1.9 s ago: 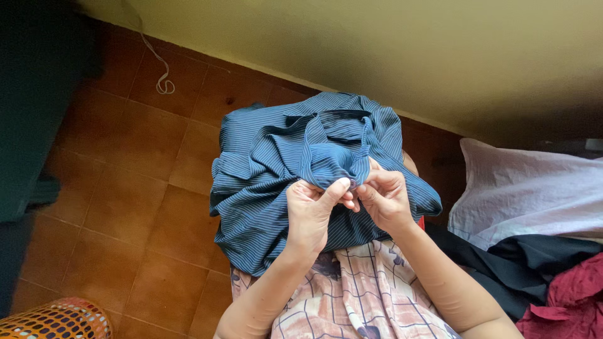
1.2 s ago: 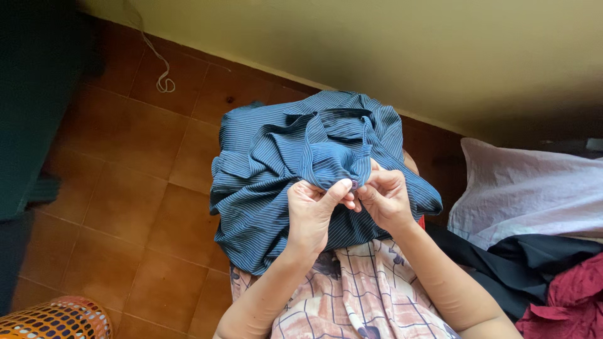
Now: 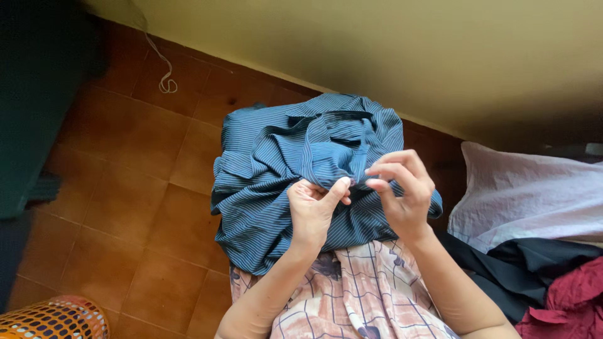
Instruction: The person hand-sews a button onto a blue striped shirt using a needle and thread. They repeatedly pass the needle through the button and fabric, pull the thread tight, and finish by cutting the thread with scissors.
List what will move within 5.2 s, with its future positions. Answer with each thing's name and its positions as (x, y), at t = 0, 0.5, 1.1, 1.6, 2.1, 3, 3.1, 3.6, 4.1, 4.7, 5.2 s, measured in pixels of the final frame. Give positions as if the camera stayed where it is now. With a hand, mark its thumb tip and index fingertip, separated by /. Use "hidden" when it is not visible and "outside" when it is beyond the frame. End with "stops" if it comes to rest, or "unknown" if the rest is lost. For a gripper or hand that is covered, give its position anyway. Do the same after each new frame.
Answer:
sewing needle with thread: (364, 179) (417, 193) (380, 187) (391, 180) (457, 220) (469, 200) (442, 202) (424, 152) (490, 151) (546, 163) (547, 171)
left hand: (346, 180)/(347, 181) (343, 177)/(341, 181) (345, 181)/(344, 178) (342, 178)/(340, 173) (337, 175)/(336, 173) (312, 162)/(320, 164) (313, 165)/(320, 166) (332, 169)/(334, 176) (331, 170)/(328, 180) (327, 169)/(328, 176) (327, 169)/(328, 172)
right hand: (366, 177)/(371, 170) (445, 186)/(441, 182) (372, 188)/(367, 169) (395, 186)/(400, 197) (484, 213)/(494, 228) (492, 204)/(488, 219) (459, 204)/(450, 211) (441, 141)/(429, 156) (520, 146)/(520, 160) (575, 149)/(561, 154) (580, 156)/(569, 162)

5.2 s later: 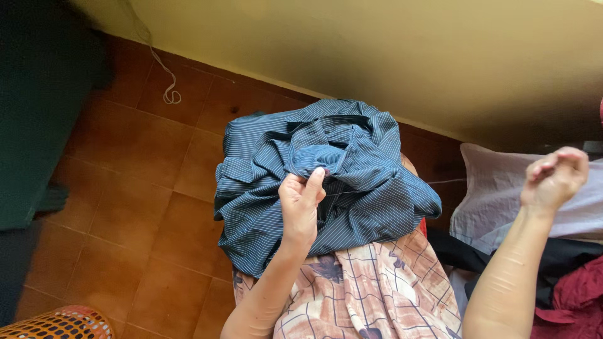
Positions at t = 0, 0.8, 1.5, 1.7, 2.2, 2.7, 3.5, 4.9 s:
sewing needle with thread: (541, 166) (339, 175) (337, 174) (337, 173) (337, 174) (347, 179) hidden hidden
small dark maroon button: hidden (335, 177) (335, 176) (336, 175) hidden hidden (342, 178) (348, 183)
left hand: (319, 172)/(320, 174) (328, 177)/(329, 181) (327, 179)/(325, 175) (331, 178)/(327, 174) (331, 177)/(330, 178) (341, 185)/(345, 187) (332, 180)/(335, 182) (336, 182)/(343, 189)
right hand: (573, 149)/(562, 156) (351, 178)/(345, 171) (350, 183)/(340, 170) (350, 184)/(342, 170) (344, 180)/(341, 174) (349, 172)/(363, 165) (344, 179)/(336, 181) (358, 186)/(362, 198)

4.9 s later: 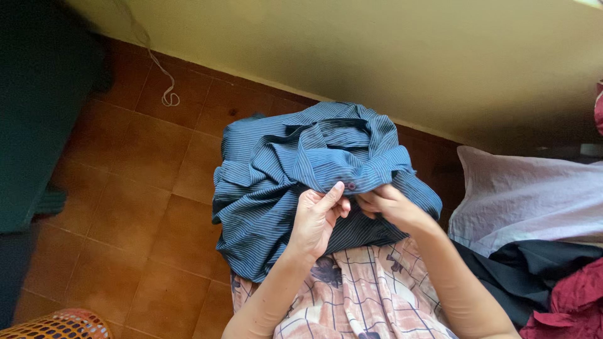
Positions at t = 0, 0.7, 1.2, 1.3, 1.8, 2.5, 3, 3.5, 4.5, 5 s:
sewing needle with thread: hidden (451, 179) (384, 186) (385, 189) (389, 200) (447, 168) (452, 176) (505, 172) (488, 192) (447, 202)
small dark maroon button: (351, 186) (347, 183) (346, 180) (347, 180) (345, 179) (345, 178) (341, 178) (321, 164) hidden hidden
left hand: (339, 185)/(346, 192) (336, 183)/(343, 191) (335, 182)/(344, 188) (334, 182)/(345, 186) (332, 181)/(342, 187) (331, 179)/(342, 184) (327, 177)/(335, 183) (313, 167)/(317, 167) (320, 158)/(322, 163) (314, 143)/(317, 156)
right hand: (360, 189)/(364, 201) (452, 183)/(453, 191) (389, 193)/(390, 183) (368, 197)/(379, 179) (392, 200)/(384, 207) (457, 169)/(450, 175) (457, 173)/(451, 175) (531, 169)/(529, 170) (489, 195)/(491, 199) (550, 190)/(549, 188)

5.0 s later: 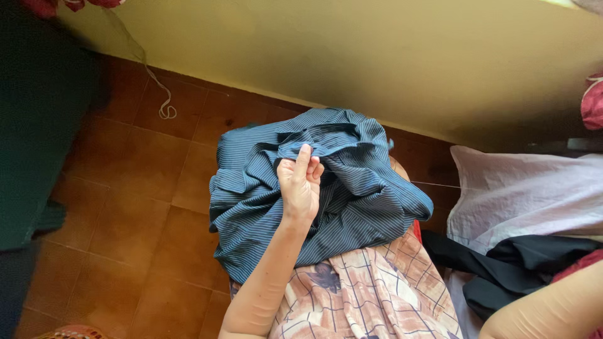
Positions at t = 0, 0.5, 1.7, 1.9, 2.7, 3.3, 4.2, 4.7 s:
sewing needle with thread: (439, 198) (376, 214) (367, 197) (368, 196) hidden hidden hidden hidden
small dark maroon button: hidden (341, 166) (364, 186) (365, 188) (366, 190) stops
left hand: (305, 147)/(308, 159) (328, 169)/(337, 173) (355, 183)/(361, 188) (356, 185)/(362, 189) (358, 189)/(362, 194) (360, 191)/(365, 192) (354, 191)/(359, 199) (357, 191)/(358, 200)
right hand: (542, 181)/(541, 179) (384, 220)/(383, 222) (368, 199)/(368, 191) (368, 198)/(367, 190) stops

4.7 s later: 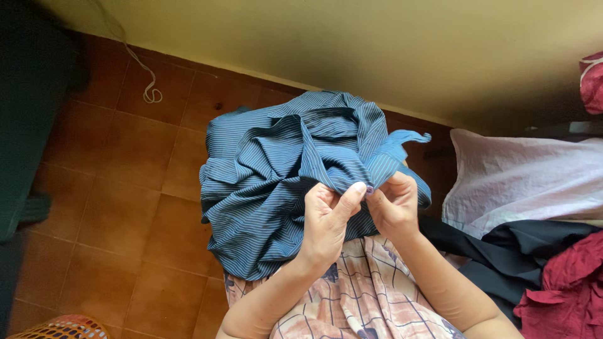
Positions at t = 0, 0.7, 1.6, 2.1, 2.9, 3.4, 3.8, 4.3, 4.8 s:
small dark maroon button: (369, 190) (369, 190) (366, 189) (363, 186) stops
left hand: (360, 187)/(362, 196) (359, 186)/(364, 191) (356, 187)/(360, 193) (355, 185)/(359, 179) (352, 183)/(355, 178) stops
right hand: (370, 190)/(367, 181) (368, 187)/(367, 183) (369, 190)/(362, 187) (366, 188)/(359, 182) (363, 186)/(354, 180) (362, 191)/(359, 181) stops

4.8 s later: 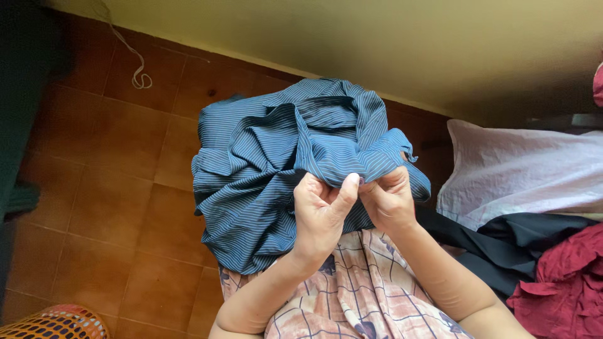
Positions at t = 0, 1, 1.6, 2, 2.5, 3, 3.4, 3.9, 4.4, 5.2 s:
sewing needle with thread: hidden hidden (365, 192) (377, 177) (370, 172) (365, 188) (364, 186) (378, 190) (376, 193) (375, 196)
small dark maroon button: (362, 180) (366, 183) (356, 171) (366, 181) hidden hidden hidden (372, 191) (366, 193) (365, 199)
left hand: (355, 180)/(355, 170) (360, 182)/(362, 175) (346, 168)/(350, 174) (356, 175)/(359, 182) (356, 180)/(361, 186) (343, 176)/(358, 192) (352, 177)/(356, 187) (369, 194)/(367, 192) (370, 201)/(364, 193) (360, 198)/(360, 192)
right hand: (364, 182)/(363, 179) (365, 183)/(365, 174) (372, 191)/(369, 193) (391, 174)/(383, 176) (381, 165)/(376, 164) (368, 190)/(371, 178) (369, 188)/(368, 177) (375, 191)/(375, 188) (369, 189)/(371, 189) (379, 191)/(376, 190)

